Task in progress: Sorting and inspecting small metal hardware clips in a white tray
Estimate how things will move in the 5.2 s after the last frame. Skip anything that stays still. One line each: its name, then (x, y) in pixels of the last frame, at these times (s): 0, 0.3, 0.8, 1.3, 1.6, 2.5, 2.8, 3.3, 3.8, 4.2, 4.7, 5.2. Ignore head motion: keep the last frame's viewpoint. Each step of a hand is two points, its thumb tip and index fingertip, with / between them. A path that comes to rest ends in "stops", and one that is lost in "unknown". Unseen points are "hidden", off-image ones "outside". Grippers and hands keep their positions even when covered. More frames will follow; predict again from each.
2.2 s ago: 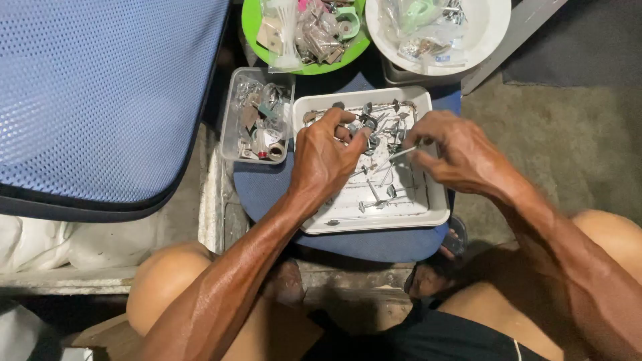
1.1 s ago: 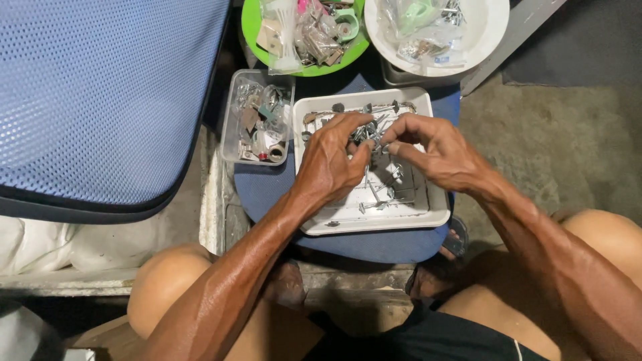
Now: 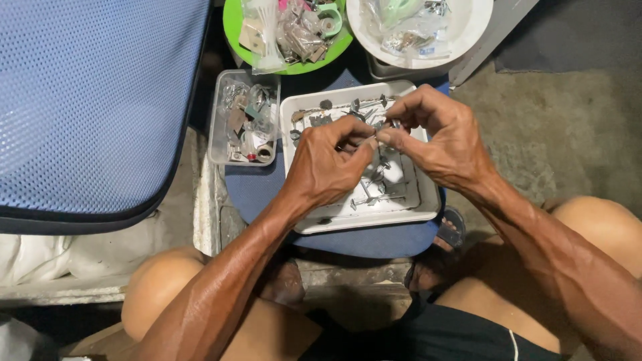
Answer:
silver roofing nail: (379, 133) (384, 142) (398, 169) hidden hidden hidden hidden hidden hidden hidden hidden hidden
silver roofing nail: hidden hidden hidden (389, 147) (394, 137) (377, 146) (397, 161) hidden hidden hidden hidden hidden
silver roofing nail: hidden hidden hidden hidden hidden hidden hidden (372, 124) (369, 123) (384, 133) (376, 139) (376, 136)
left hand: (368, 143)/(376, 135) (375, 147)/(383, 138) (365, 160)/(365, 165) (356, 151)/(367, 138) (368, 157)/(375, 150) (379, 152)/(374, 143) (362, 165)/(357, 159) (350, 149)/(347, 150) (364, 145)/(359, 130) (360, 144)/(365, 144) (367, 143)/(372, 138) (353, 140)/(355, 137)
right hand: (381, 136)/(388, 117) (374, 149)/(384, 130) (398, 175)/(399, 164) (394, 150)/(391, 147) (402, 132)/(393, 126) (384, 147)/(384, 145) (410, 162)/(406, 159) (386, 139)/(375, 123) (376, 126)/(374, 109) (385, 139)/(383, 125) (380, 144)/(384, 140) (394, 135)/(396, 132)

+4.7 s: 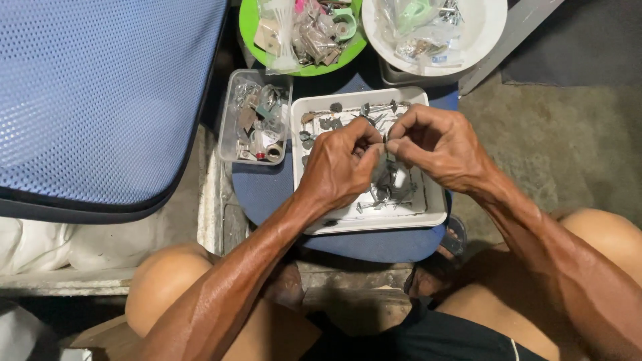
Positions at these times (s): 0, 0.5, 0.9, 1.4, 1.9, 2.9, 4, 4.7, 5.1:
silver roofing nail: hidden hidden hidden (371, 122) (391, 130) (388, 134) hidden hidden hidden
left hand: (377, 148)/(381, 143) (363, 144)/(364, 141) (346, 145)/(346, 149) (349, 140)/(349, 127) (369, 131)/(377, 131) (388, 141)/(378, 135) (351, 147)/(361, 129) (357, 156)/(365, 154) (368, 152)/(369, 153)
right hand: (389, 149)/(393, 145) (403, 141)/(406, 138) (386, 146)/(384, 142) (382, 128)/(377, 121) (397, 136)/(395, 120) (390, 136)/(395, 129) (383, 152)/(382, 148) (386, 152)/(386, 143) (382, 148)/(380, 145)

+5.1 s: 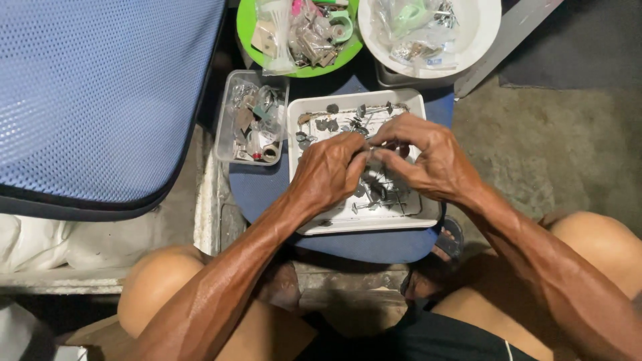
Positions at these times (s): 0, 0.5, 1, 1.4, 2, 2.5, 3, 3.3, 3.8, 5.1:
silver roofing nail: hidden hidden hidden (362, 129) (375, 124) (376, 130) (371, 145) (369, 139) hidden hidden
left hand: (361, 154)/(363, 155) (370, 155)/(369, 145) (347, 146)/(343, 151) (345, 142)/(343, 148) (351, 139)/(363, 125) (357, 139)/(366, 137) (363, 153)/(368, 151) (367, 148)/(367, 142) (324, 140)/(334, 137) (356, 141)/(366, 140)
right hand: (375, 150)/(372, 147) (373, 147)/(375, 143) (381, 157)/(379, 159) (370, 132)/(370, 131) (382, 119)/(377, 122) (386, 131)/(384, 122) (374, 152)/(374, 140) (372, 145)/(373, 136) (385, 180)/(387, 179) (385, 151)/(389, 129)

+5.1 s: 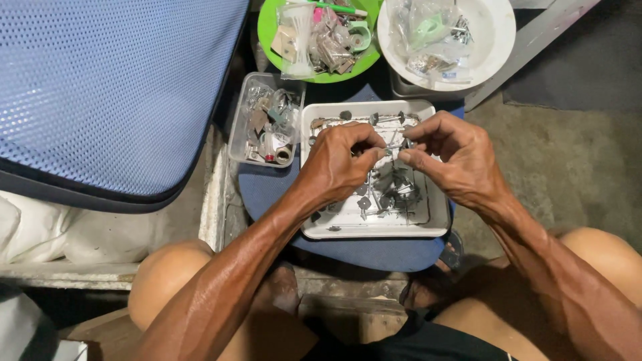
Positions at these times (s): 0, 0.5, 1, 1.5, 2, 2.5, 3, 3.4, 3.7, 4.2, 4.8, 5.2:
silver roofing nail: hidden hidden hidden hidden (402, 148) (399, 164) (398, 166) (396, 167) (399, 185) hidden hidden hidden
silver roofing nail: hidden hidden hidden hidden hidden hidden hidden hidden hidden (373, 121) (379, 122) (406, 130)
left hand: (375, 148)/(385, 147) (396, 147)/(392, 138) (349, 144)/(353, 141) (357, 131)/(362, 131) (380, 149)/(394, 156) (376, 167)/(388, 174) (390, 170)/(397, 154) (389, 169)/(382, 159) (363, 159)/(356, 153) (359, 126)/(362, 130) (362, 125)/(368, 103) (386, 143)/(389, 140)
right hand: (402, 159)/(407, 138) (396, 148)/(396, 144) (405, 178)/(405, 175) (397, 180)/(399, 176) (407, 148)/(402, 141) (406, 170)/(397, 161) (408, 176)/(401, 167) (403, 169)/(399, 159) (417, 184)/(413, 179) (381, 122)/(385, 122) (385, 115)/(383, 121) (411, 129)/(405, 132)

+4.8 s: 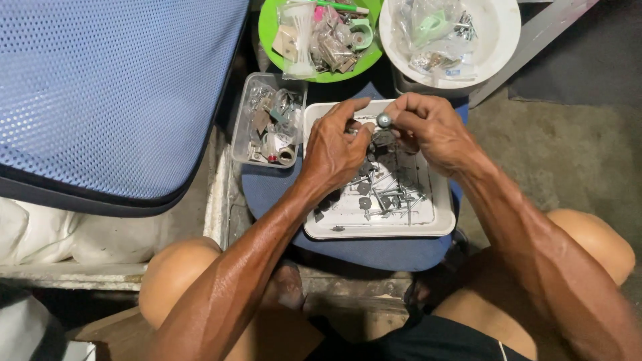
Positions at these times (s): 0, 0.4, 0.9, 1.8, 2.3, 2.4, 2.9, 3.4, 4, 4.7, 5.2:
silver roofing nail: (383, 121) (411, 129) (394, 159) hidden hidden hidden hidden hidden hidden hidden hidden
silver roofing nail: (398, 119) (398, 119) (398, 119) (398, 119) (398, 119) (398, 119) (399, 123) (399, 128) (394, 141) (397, 137) (413, 135)
left hand: (366, 124)/(372, 102) (391, 142)/(393, 139) (380, 159)/(386, 159) (359, 123)/(367, 119) (354, 139)/(359, 134) (351, 147)/(357, 147) (359, 138)/(356, 133) (376, 131)/(376, 132) (385, 134)/(384, 135) (392, 134)/(392, 135) (376, 121)/(376, 120)
right hand: (390, 114)/(387, 119) (416, 128)/(410, 131) (406, 163)/(399, 153) (401, 171)/(399, 170) (424, 149)/(416, 136) (430, 135)/(419, 122) (414, 142)/(411, 124) (413, 132)/(412, 120) (402, 140)/(401, 137) (402, 133)/(401, 129) (426, 135)/(428, 136)

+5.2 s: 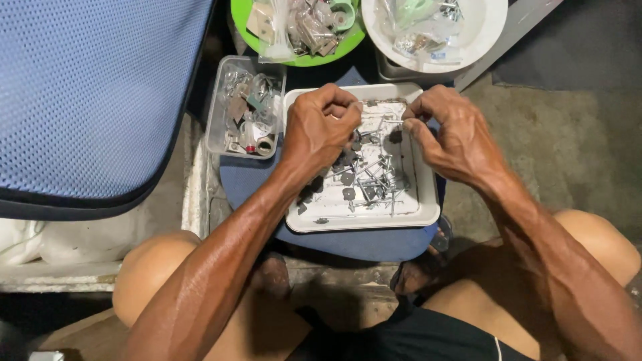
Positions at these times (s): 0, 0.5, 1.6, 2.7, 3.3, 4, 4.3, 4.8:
silver roofing nail: hidden (354, 140) (380, 128) hidden hidden hidden hidden hidden
left hand: (358, 108)/(359, 107) (355, 117)/(347, 122) (366, 128)/(374, 132) (352, 122)/(353, 119) (366, 137)/(374, 140) (389, 134)/(386, 119) (367, 135)/(366, 127) (358, 144)/(360, 133)
right hand: (411, 122)/(413, 123) (361, 146)/(364, 135) (390, 130)/(386, 123) (371, 208)/(363, 201) (403, 146)/(402, 124) (389, 131)/(393, 133) (408, 139)/(406, 137) (387, 200)/(373, 184)

